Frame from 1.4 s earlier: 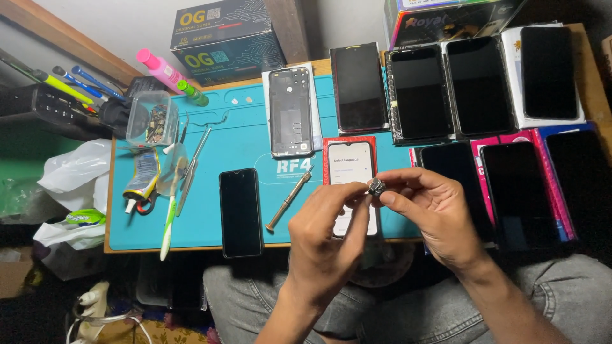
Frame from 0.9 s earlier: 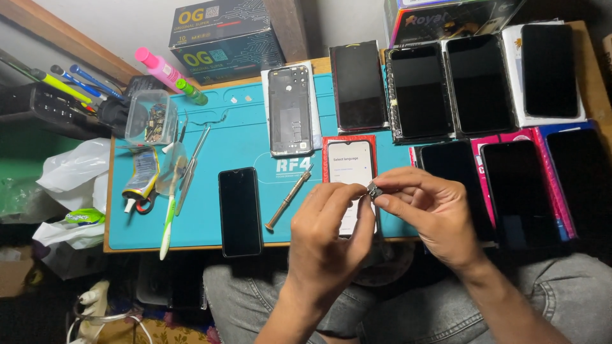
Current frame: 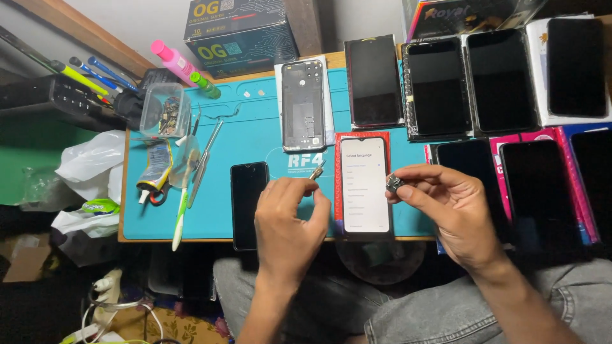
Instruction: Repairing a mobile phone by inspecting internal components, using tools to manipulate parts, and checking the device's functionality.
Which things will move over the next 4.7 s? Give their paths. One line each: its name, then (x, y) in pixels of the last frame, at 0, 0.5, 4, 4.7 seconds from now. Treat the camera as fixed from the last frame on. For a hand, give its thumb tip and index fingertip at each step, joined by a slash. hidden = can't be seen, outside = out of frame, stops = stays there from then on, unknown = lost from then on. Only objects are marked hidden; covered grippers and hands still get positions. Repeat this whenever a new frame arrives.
left hand: (316, 194)/(317, 191) (317, 184)/(315, 179) (133, 273)/(134, 268) (340, 205)/(340, 183)
right hand: (401, 191)/(398, 173) (403, 189)/(400, 170) (393, 195)/(400, 169) (391, 226)/(400, 182)

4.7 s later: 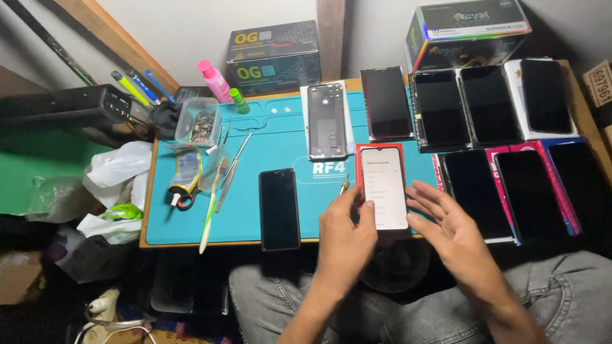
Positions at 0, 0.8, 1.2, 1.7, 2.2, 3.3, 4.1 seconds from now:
phone with lit screen and exposed battery: (383, 188) (390, 185) (420, 188) (430, 215) (436, 211) (428, 210) (435, 200)
gold precision screwdriver: (343, 187) (343, 187) (343, 187) (343, 187) (339, 196) (370, 234) (367, 235)
left hand: (367, 202)/(362, 185) (376, 182)/(387, 186) (427, 213)/(424, 196) (419, 231)/(416, 214) (341, 208)/(336, 194) (374, 238)/(378, 228) (370, 236)/(376, 222)
right hand: (411, 220)/(414, 184) (415, 218)/(418, 184) (430, 195)/(407, 185) (461, 192)/(403, 190) (474, 191)/(408, 188) (393, 220)/(396, 192) (408, 208)/(406, 178)

